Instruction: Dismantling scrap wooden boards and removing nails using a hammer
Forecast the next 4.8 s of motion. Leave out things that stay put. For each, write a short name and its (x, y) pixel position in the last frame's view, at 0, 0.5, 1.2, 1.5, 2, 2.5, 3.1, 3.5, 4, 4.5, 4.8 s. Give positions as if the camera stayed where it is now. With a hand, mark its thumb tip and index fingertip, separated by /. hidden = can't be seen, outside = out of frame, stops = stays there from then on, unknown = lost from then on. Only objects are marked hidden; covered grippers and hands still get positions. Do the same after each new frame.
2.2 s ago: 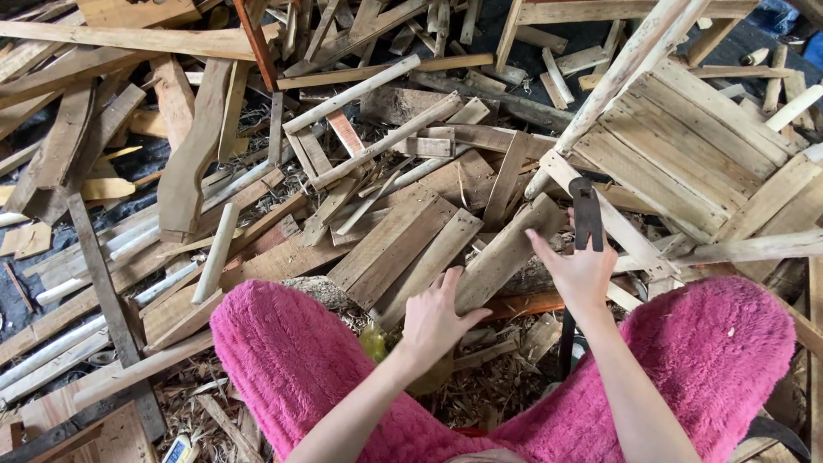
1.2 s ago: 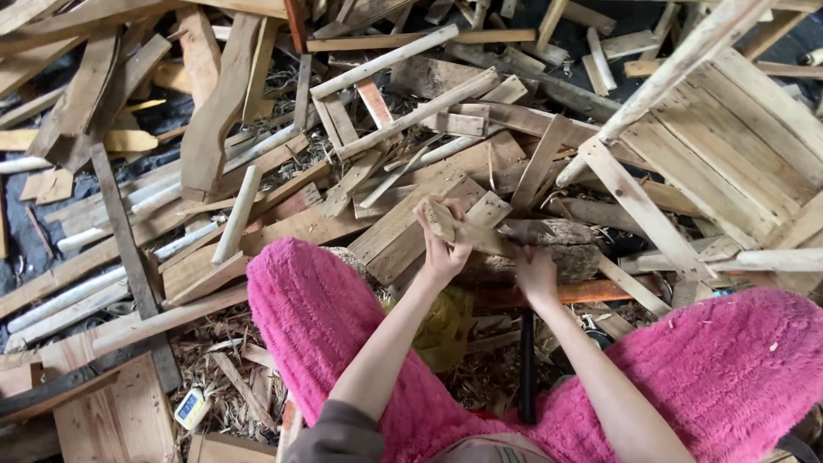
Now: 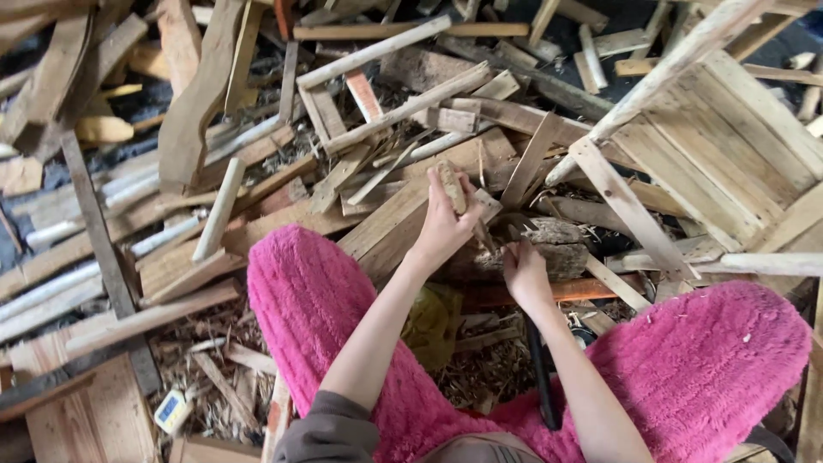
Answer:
short pale wooden board: (462, 203) (433, 237) (435, 225) (445, 224) (449, 219) (445, 219) (448, 274) (429, 232) (449, 217) (455, 210) (454, 208)
claw hammer with black handle: (532, 327) (575, 322) (542, 338) (535, 337) (530, 338) (539, 344) (571, 341) (559, 343) (537, 341) stops
left hand: (472, 208)/(448, 168) (336, 180)/(363, 167) (413, 190)/(420, 185) (440, 196)/(447, 190) (451, 198)/(456, 193) (446, 189)/(453, 186) (370, 183)/(394, 184) (377, 180)/(388, 181) (447, 189)/(455, 184) (458, 182)/(458, 179) (455, 184)/(459, 186)
right hand: (504, 250)/(508, 256) (577, 243)/(576, 254) (515, 260)/(513, 262) (504, 265)/(503, 275) (499, 267)/(497, 273) (506, 262)/(504, 271) (551, 266)/(557, 279) (535, 264)/(528, 259) (504, 262)/(506, 246) (509, 253)/(508, 242) (509, 260)/(507, 253)

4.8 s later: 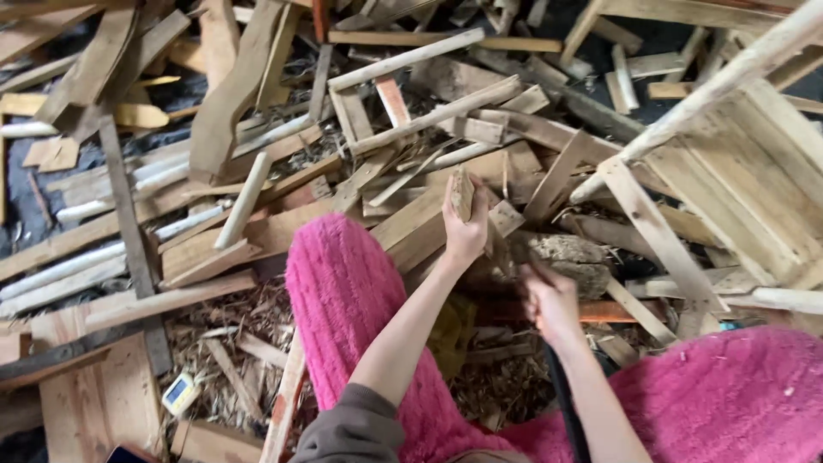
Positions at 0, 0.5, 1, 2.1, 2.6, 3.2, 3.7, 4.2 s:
short pale wooden board: (476, 212) (464, 218) (480, 243) (501, 233) (511, 229) (494, 237) stops
claw hammer with black handle: (550, 350) (567, 342) (600, 337) (606, 348) (586, 338) (580, 324) (594, 307) (607, 304)
left hand: (479, 188)/(482, 191) (457, 178)/(442, 180) (410, 186)/(413, 177) (459, 194)/(458, 184) (480, 216)/(463, 205) (465, 224)/(452, 214) stops
right hand: (524, 269)/(522, 261) (554, 260)/(550, 262) (609, 256)/(599, 257) (597, 276)/(602, 257) (590, 267)/(601, 252) (583, 257)/(568, 261) (594, 241)/(603, 222) (591, 226)/(596, 212)

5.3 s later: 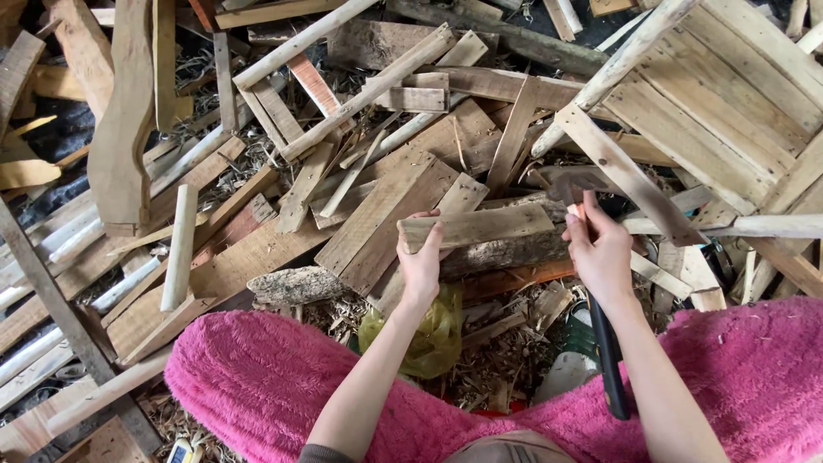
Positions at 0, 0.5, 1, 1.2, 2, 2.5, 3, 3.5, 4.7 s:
short pale wooden board: (476, 226) (471, 241) (383, 238) (397, 241) (495, 238) (493, 248) (521, 240) (540, 269) (556, 287)
claw hammer with black handle: (594, 293) (571, 308) (541, 306) stops
left hand: (439, 217)/(428, 212) (374, 223)/(384, 209) (371, 240)/(401, 222) (380, 238)/(400, 228) (394, 236)/(397, 220) (398, 249)/(403, 239) (439, 292)/(431, 240) (517, 335)/(512, 335) (519, 343)/(512, 331)
right hand: (573, 218)/(582, 194) (553, 259)/(550, 247) (539, 266)/(549, 225) (535, 270)/(547, 223) (545, 260)/(546, 262) (541, 264)/(563, 296) (591, 232)/(587, 222) (576, 243)/(576, 216) (603, 260)/(646, 222)

